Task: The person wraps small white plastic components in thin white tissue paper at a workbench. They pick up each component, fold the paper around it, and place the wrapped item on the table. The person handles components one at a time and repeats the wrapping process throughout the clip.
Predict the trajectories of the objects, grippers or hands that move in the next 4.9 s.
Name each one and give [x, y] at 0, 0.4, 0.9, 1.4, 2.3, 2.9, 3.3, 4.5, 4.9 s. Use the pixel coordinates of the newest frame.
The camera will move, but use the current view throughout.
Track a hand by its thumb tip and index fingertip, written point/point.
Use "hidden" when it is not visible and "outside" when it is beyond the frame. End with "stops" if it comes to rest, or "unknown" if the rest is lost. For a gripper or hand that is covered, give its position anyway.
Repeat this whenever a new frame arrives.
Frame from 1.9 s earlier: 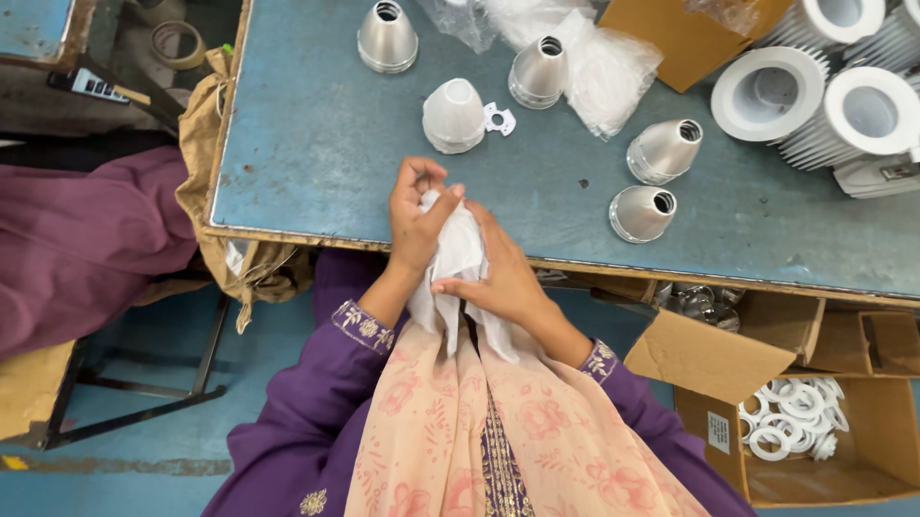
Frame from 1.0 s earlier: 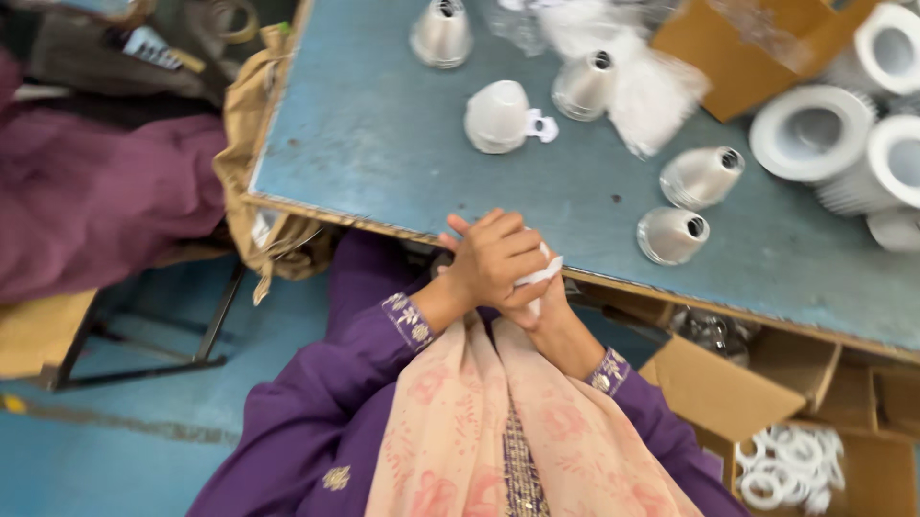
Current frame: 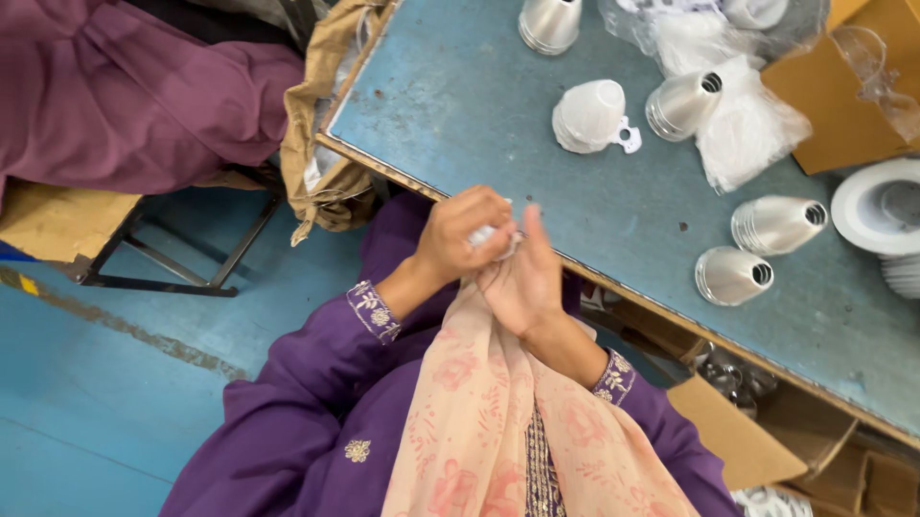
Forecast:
white tissue paper wad: [493, 238] [264, 184] [325, 121] hidden hidden hidden hidden hidden hidden
silver reflector cone: [589, 115] [589, 115] [589, 115] [589, 115] [594, 144] [606, 220] [629, 227] [638, 252] [640, 238]
left hand: [512, 227]/[506, 220] [232, 142]/[252, 159] [342, 125]/[321, 102] [348, 157]/[354, 145] [312, 209]/[314, 205] [570, 275]/[575, 194] [608, 258]/[625, 182] [617, 266]/[622, 256] [635, 311]/[643, 303]
right hand: [539, 211]/[483, 217] [522, 228]/[534, 194] [517, 236]/[529, 204] [528, 236]/[540, 204] [561, 182]/[611, 104] [577, 243]/[632, 193] [609, 242]/[659, 203] [658, 249]/[643, 215] [665, 258]/[659, 212]

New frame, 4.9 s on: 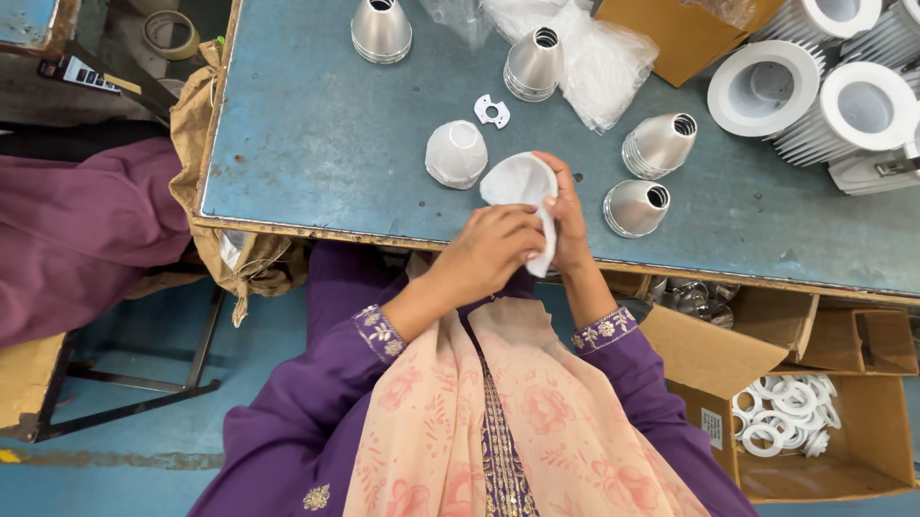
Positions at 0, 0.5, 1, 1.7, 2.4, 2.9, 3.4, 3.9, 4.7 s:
white tissue paper sheets: [526, 204] [509, 197] [496, 221] [502, 205] [502, 229] [512, 261] [522, 252] [503, 276] [512, 262]
silver reflector cone: [523, 188] [514, 181] [508, 193] [518, 193] [551, 219] [562, 186] [644, 204] stops
silver reflector cone: [456, 152] [456, 152] [456, 152] [456, 152] [456, 152] [456, 152] [456, 152] [449, 145] [568, 170]
left hand: [533, 260]/[537, 250] [499, 214]/[516, 177] [490, 225]/[494, 214] [503, 203]/[480, 153] [499, 194]/[495, 184] [504, 205]/[504, 200] [506, 208]/[508, 200] [505, 214]/[498, 205] [517, 224]/[509, 199]
right hand: [550, 200]/[536, 157] [528, 189]/[523, 156] [515, 199]/[505, 173] [525, 188]/[511, 185] [540, 199]/[548, 186] [582, 193]/[591, 180] [609, 229]/[635, 201] [456, 179]/[470, 133] [567, 178]/[570, 145]

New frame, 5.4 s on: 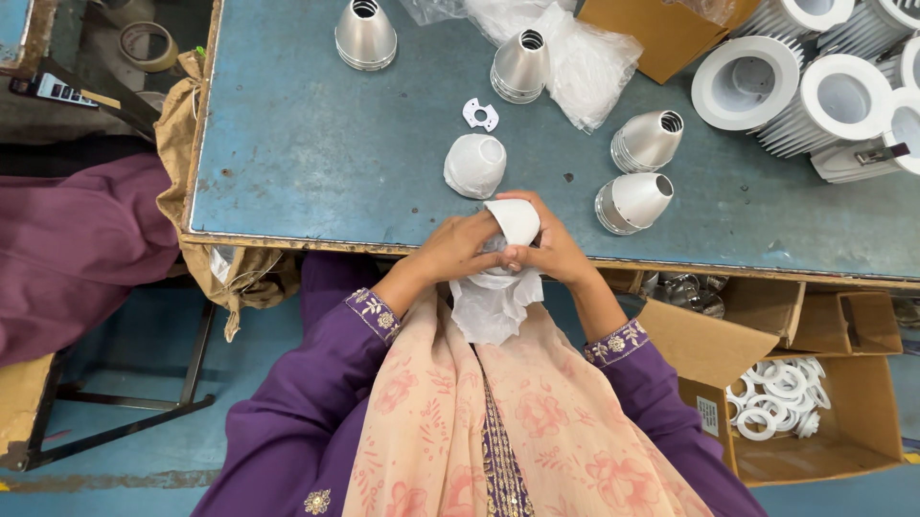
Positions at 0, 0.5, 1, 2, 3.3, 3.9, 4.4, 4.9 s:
white tissue paper sheets: [493, 299] [503, 282] [490, 273] [486, 255] [497, 252] [502, 255] [467, 238] [414, 210]
silver reflector cone: [510, 230] [535, 210] [518, 218] [499, 224] [709, 183] [638, 205] stops
left hand: [512, 263]/[517, 223] [504, 244]/[495, 229] [506, 226]/[495, 190] [477, 191]/[484, 188] [479, 202]/[481, 198] [481, 204]/[483, 200] [454, 197]/[460, 196] [422, 202]/[426, 165]
right hand: [508, 249]/[503, 198] [538, 227]/[550, 176] [528, 207]/[525, 189] [511, 237]/[513, 226] [659, 201]/[732, 174] [623, 215]/[681, 188] [454, 291]/[461, 235] [441, 252]/[438, 213]

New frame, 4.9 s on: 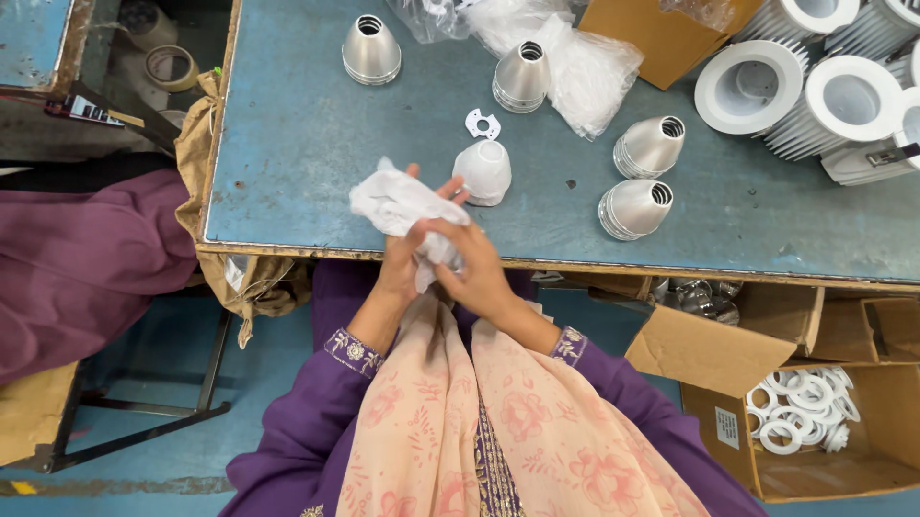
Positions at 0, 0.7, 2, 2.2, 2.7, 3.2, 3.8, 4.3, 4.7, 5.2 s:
white tissue paper sheets: [411, 215] [424, 196] [427, 198] [438, 196] [434, 187] [418, 197] [425, 204] [443, 204] [449, 203] [282, 209]
silver reflector cone: [482, 171] [508, 156] [498, 200] [498, 212] [491, 182] [470, 195] [507, 199] [590, 223] [644, 209] [617, 212]
left hand: [418, 207]/[422, 171] [429, 190]/[425, 166] [440, 193]/[441, 189] [443, 191]/[440, 187] [435, 183]/[438, 176] [428, 188]/[428, 173] [436, 200]/[435, 187] [426, 191]/[424, 182] [432, 191]/[431, 173] [273, 197]/[271, 153]
right hand: [439, 257]/[434, 218] [490, 179]/[525, 125] [531, 190]/[501, 188] [520, 209]/[495, 201] [521, 202]/[518, 172] [471, 222]/[460, 195] [498, 233]/[508, 176] [551, 237]/[603, 195] [613, 208]/[699, 183] [499, 203]/[526, 155]

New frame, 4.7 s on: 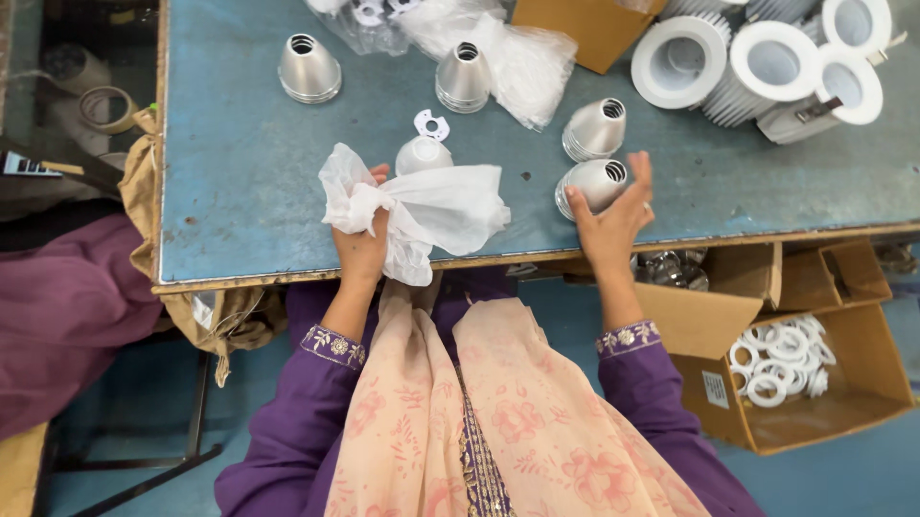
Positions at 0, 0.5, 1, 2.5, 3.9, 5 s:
white tissue paper sheets: [407, 211] [233, 246] [373, 249] [397, 244] [377, 245] [392, 250]
silver reflector cone: [594, 187] [569, 190] stops
silver reflector cone: [424, 158] [424, 158] [423, 180] [413, 197] [384, 196] [424, 216]
left hand: [387, 201]/[383, 184] [220, 235]/[212, 191] [382, 208]/[363, 202] [414, 235]/[401, 170] [355, 199]/[365, 176] [397, 231]/[376, 187]
right hand: [569, 189]/[646, 152] [454, 203]/[471, 151] [421, 196]/[441, 149] [439, 178]/[446, 212] [413, 245]/[408, 241] [437, 240]/[429, 203]

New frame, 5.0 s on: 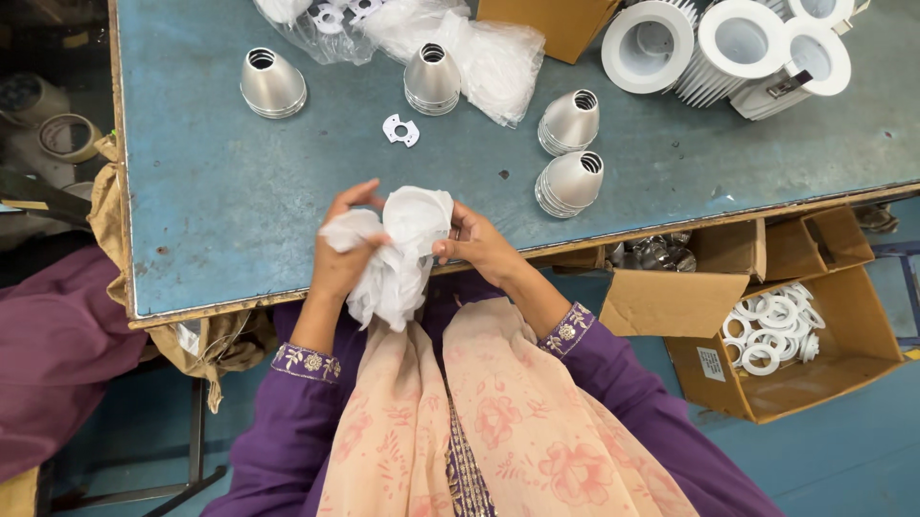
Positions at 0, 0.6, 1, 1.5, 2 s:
white tissue paper sheets: [391, 254] [385, 219] [392, 218] [403, 229] [377, 215]
silver reflector cone: [421, 218] [471, 219] [601, 94] [563, 121] [563, 121]
left hand: [395, 236]/[372, 192] [375, 219]/[368, 204] [375, 219]/[372, 203] [380, 225]/[378, 206] [368, 208]/[371, 188]
right hand: [436, 242]/[425, 205] [485, 242]/[485, 209] [592, 131]/[625, 74] [492, 216]/[509, 139] [377, 270]/[395, 214]

